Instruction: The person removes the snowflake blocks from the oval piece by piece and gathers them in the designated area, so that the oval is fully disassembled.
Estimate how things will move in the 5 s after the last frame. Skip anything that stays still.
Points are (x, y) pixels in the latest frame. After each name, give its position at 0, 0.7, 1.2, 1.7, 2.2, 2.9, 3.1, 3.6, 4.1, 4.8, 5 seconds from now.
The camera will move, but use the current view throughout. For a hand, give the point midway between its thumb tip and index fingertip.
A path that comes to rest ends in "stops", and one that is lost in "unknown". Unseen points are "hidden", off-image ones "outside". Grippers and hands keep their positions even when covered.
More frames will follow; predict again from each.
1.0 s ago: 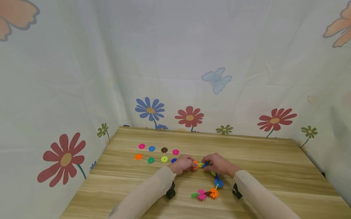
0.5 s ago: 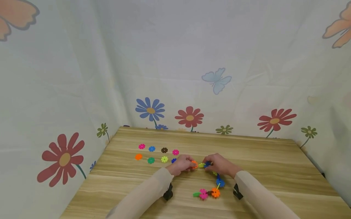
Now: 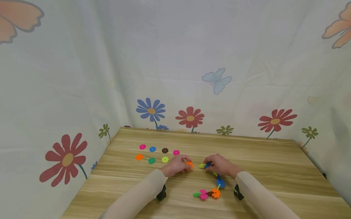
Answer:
orange snowflake block: (190, 165) (187, 160) (188, 158) stops
left hand: (188, 163) (184, 159) (184, 157) (184, 155) (184, 157) (191, 165) (194, 166) (195, 166) (194, 167) (197, 164) (197, 164)

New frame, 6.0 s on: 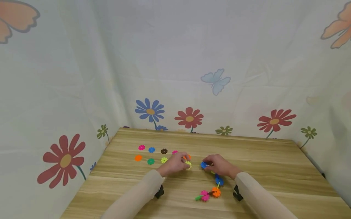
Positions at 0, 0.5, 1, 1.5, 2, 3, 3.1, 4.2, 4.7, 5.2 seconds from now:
yellow-green snowflake block: (188, 165) (175, 168) (163, 172) (152, 171) (148, 170) stops
light blue snowflake block: (204, 165) (203, 165) (204, 165) (204, 166) (204, 166) (203, 166) (203, 167) (202, 168) (200, 167) (196, 167)
left hand: (186, 163) (173, 166) (162, 169) (151, 169) (147, 167) (183, 167) (187, 168) (196, 167) (194, 166) (192, 165)

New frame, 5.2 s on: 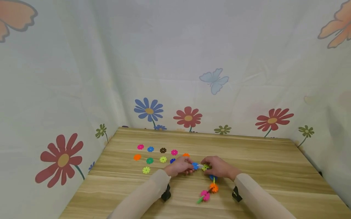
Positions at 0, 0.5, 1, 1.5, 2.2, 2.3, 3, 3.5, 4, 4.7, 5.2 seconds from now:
light blue snowflake block: (195, 166) (194, 166) (194, 167) (194, 168) (188, 167) (186, 167) (171, 173) (162, 172) stops
left hand: (190, 164) (189, 164) (191, 164) (191, 165) (185, 165) (184, 165) (168, 170) (161, 170) (159, 169) (167, 164) (180, 163)

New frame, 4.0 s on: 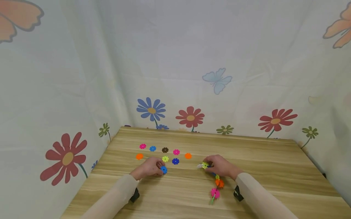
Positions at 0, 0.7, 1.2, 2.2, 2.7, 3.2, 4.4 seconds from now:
white snowflake block: (200, 165) (200, 166) (200, 166) (199, 165) (199, 165) (199, 165) (185, 167)
left hand: (161, 168) (169, 163) (182, 163) (195, 165) (195, 165) (196, 164) (184, 166)

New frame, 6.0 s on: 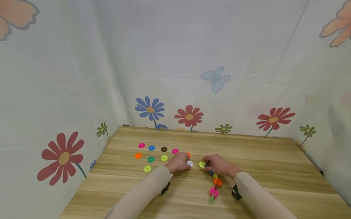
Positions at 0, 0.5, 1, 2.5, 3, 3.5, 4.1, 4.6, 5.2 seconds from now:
yellow-green snowflake block: (202, 164) (201, 164) (202, 165) (199, 170) (198, 171) (198, 172) (197, 173) (195, 172) (184, 170)
left hand: (187, 163) (187, 162) (192, 167) (194, 168) (195, 168) (196, 168) (194, 170) (192, 169) (182, 166)
right hand: (198, 164) (198, 164) (197, 164) (199, 171) stops

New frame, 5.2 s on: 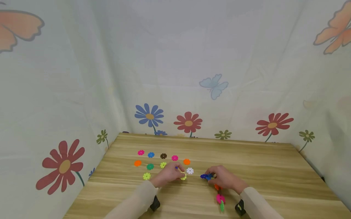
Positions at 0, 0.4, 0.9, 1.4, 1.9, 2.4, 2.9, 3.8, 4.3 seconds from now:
yellow-green snowflake block: (184, 176) (180, 178) (177, 183) (176, 180) stops
left hand: (181, 173) (177, 177) (174, 182) (173, 179) (179, 176) (196, 177) stops

